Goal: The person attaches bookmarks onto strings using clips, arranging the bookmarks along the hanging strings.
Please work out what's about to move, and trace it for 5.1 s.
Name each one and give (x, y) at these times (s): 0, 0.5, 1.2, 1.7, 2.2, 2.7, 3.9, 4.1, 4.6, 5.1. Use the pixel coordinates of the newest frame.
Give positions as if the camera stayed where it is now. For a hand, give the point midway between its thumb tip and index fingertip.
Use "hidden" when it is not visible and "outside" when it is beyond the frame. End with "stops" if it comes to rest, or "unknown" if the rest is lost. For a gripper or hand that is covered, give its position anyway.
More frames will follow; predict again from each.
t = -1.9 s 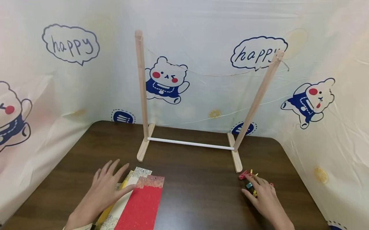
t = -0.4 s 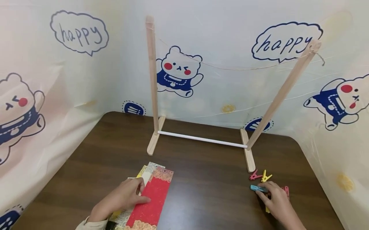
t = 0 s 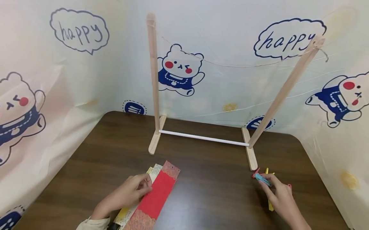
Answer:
red bookmark with patterned ends: (156, 197) (154, 191) (143, 187) (140, 164) (140, 144) (141, 119) (148, 92) (151, 89) (152, 79) (153, 73)
blue clip: (262, 179) (251, 170) (236, 166) (230, 156) (230, 147) (232, 139) (224, 105) (221, 98) (212, 67) (189, 43)
left hand: (146, 190) (144, 180) (136, 176) (129, 159) (128, 140) (127, 116) (135, 88) (135, 85) (138, 74) (139, 67)
right hand: (255, 181) (248, 169) (230, 168) (223, 161) (223, 150) (232, 141) (222, 106) (219, 99) (208, 68) (184, 43)

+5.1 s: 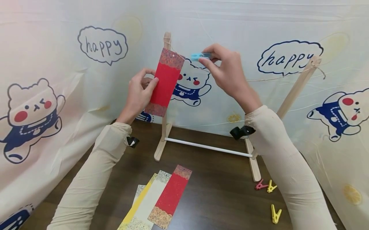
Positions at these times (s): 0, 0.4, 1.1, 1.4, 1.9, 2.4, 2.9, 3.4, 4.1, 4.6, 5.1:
red bookmark with patterned ends: (165, 82) (163, 80) (166, 82) (166, 83) (164, 84) (163, 84) (166, 83) (165, 94) (163, 131) (167, 132) (160, 129)
blue clip: (199, 57) (187, 51) (183, 51) (182, 53) (181, 54) (179, 53) (183, 55) (178, 62) stops
left hand: (153, 76) (150, 73) (153, 74) (154, 74) (151, 75) (150, 75) (153, 74) (150, 84) (159, 114) (162, 122) (153, 123)
right hand: (195, 57) (186, 50) (183, 47) (181, 48) (180, 50) (180, 50) (183, 51) (205, 66) (216, 76) (172, 61) (169, 63)

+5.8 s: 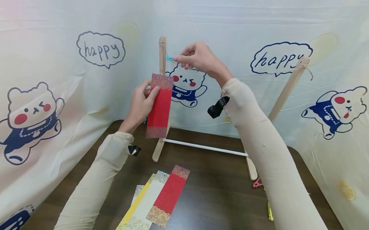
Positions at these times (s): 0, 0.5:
red bookmark with patterned ends: (160, 106) (158, 99)
blue clip: (171, 59) (180, 57)
left hand: (154, 87) (156, 78)
right hand: (170, 60) (178, 56)

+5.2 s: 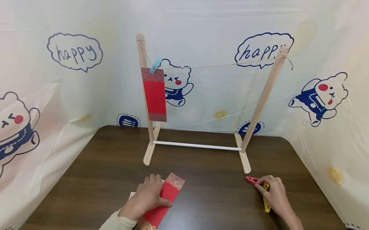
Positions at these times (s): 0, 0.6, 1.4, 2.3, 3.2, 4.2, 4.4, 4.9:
red bookmark with patterned ends: (163, 202) (167, 207) (169, 180) (165, 146) (174, 114) (172, 106) stops
red clip: (252, 180) (252, 180) (250, 173) (236, 150) (204, 91) (172, 51) (167, 53) (170, 56)
left hand: (159, 195) (163, 198) (166, 174) (160, 139) (167, 107) (165, 100) stops
right hand: (251, 186) (251, 186) (248, 180) (235, 152) (204, 86) (171, 48) (171, 45) (168, 43)

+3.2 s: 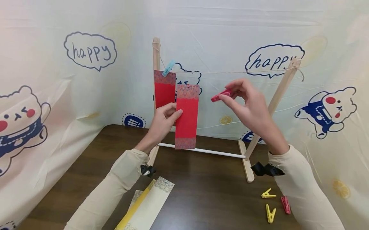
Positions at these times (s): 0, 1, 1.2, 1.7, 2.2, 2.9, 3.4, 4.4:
red bookmark with patterned ends: (187, 117) (186, 109) (186, 110) (185, 109) (187, 107) (185, 107) stops
red clip: (221, 96) (193, 56) (189, 58) (190, 60) (189, 70) (186, 72) (188, 71) (186, 75)
left hand: (178, 110) (176, 103) (176, 103) (176, 102) (177, 102) (174, 102) stops
right hand: (218, 91) (187, 52) (187, 50) (185, 47) (177, 61) (175, 63) (178, 62) (175, 67)

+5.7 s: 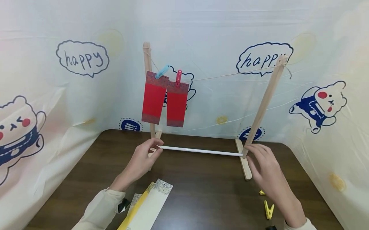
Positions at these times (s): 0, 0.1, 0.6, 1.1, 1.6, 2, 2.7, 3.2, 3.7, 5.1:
cream bookmark with patterned ends: (152, 207) (152, 207) (152, 207) (151, 208) (151, 207) (158, 203) (163, 196) (162, 190) (163, 188) (181, 167)
left hand: (157, 148) (157, 152) (157, 169) (152, 190) (153, 193) (153, 194) (153, 191) (152, 193) (153, 188) (168, 168)
right hand: (242, 154) (245, 158) (255, 174) (262, 183) (270, 186) (271, 190) (276, 191) (277, 195) (280, 193) (278, 184)

